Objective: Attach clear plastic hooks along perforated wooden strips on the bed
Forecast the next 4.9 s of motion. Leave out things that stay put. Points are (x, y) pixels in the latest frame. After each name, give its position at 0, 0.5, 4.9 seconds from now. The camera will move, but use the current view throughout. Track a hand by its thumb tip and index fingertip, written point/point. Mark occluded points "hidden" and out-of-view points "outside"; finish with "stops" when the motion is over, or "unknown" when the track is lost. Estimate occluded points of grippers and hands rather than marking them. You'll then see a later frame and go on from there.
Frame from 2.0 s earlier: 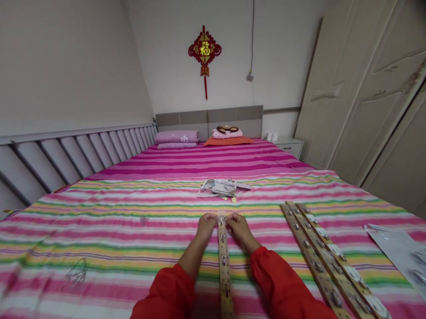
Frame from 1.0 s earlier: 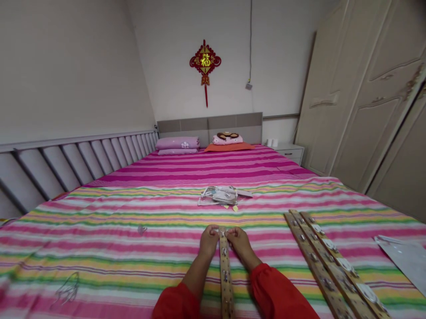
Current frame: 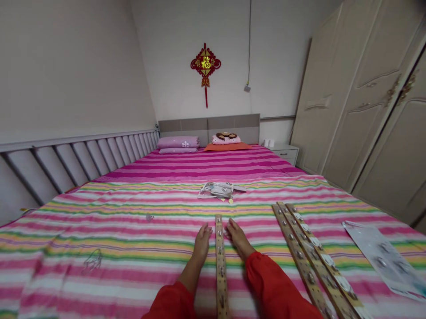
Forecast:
perforated wooden strip: (220, 261) (220, 261) (229, 278)
left hand: (210, 226)/(209, 222) (211, 244)/(209, 238) (187, 257)/(183, 245)
right hand: (226, 223)/(225, 219) (239, 269)/(237, 262) outside

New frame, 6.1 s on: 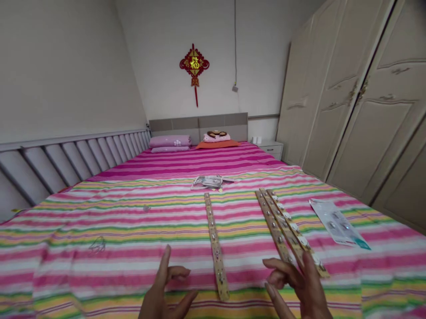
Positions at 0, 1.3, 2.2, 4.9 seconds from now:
perforated wooden strip: (215, 243) (200, 223) (166, 210) (198, 238)
left hand: (189, 286)/(165, 246) (202, 260)/(197, 253) (157, 211)/(157, 213) (194, 228)/(193, 222)
right hand: (273, 285)/(300, 249) (206, 258)/(197, 262) (172, 232)/(171, 242) (250, 267)/(246, 281)

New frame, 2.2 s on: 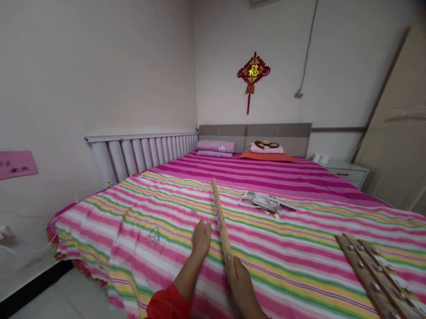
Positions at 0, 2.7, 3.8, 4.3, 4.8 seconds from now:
perforated wooden strip: (222, 223) (246, 239) stops
perforated wooden strip: hidden hidden (343, 294) (235, 224) (233, 225)
left hand: (210, 220)/(207, 220) (250, 257)/(245, 245) (243, 257)/(244, 254) (239, 244)/(239, 242) (222, 225)/(225, 224)
right hand: (228, 254)/(224, 264) outside outside (245, 252)/(236, 256) (242, 241)/(236, 258)

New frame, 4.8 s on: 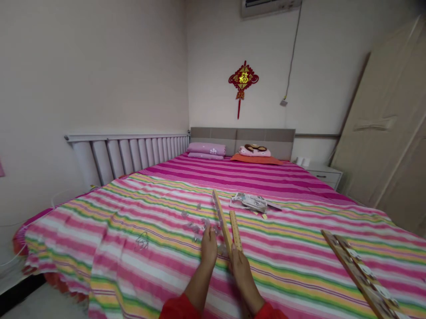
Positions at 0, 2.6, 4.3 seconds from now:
perforated wooden strip: (224, 226) (248, 243) (248, 243)
perforated wooden strip: (351, 273) (351, 273) (252, 239)
left hand: (213, 227)/(216, 226) (256, 275)/(251, 253) (241, 246)/(241, 242)
right hand: (232, 241)/(226, 258) outside (266, 265)/(256, 279)

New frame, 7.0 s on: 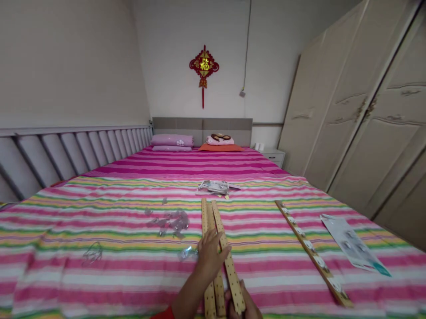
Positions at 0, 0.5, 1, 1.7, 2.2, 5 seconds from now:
perforated wooden strip: (310, 248) (310, 248) (313, 247) (247, 232) (189, 215) hidden
left hand: (228, 246)/(223, 232) (227, 254)/(225, 236) (228, 255)/(226, 237) (214, 240)/(215, 232) (187, 222)/(193, 223) (198, 270)/(201, 260)
right hand: (242, 277)/(226, 298) (311, 303)/(298, 312) (344, 292)/(334, 287) (261, 278)/(258, 271) (194, 248)/(194, 251) unknown

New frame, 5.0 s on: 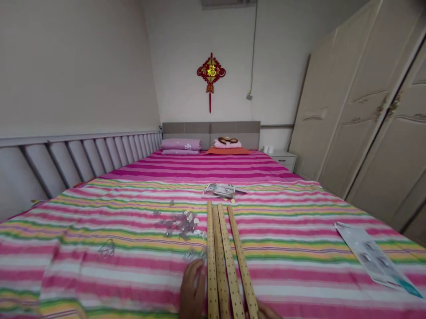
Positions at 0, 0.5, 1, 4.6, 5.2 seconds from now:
left hand: (202, 271)/(205, 262) (240, 318)/(233, 277) outside/(241, 283) (198, 244)/(202, 240) (200, 266)/(200, 252)

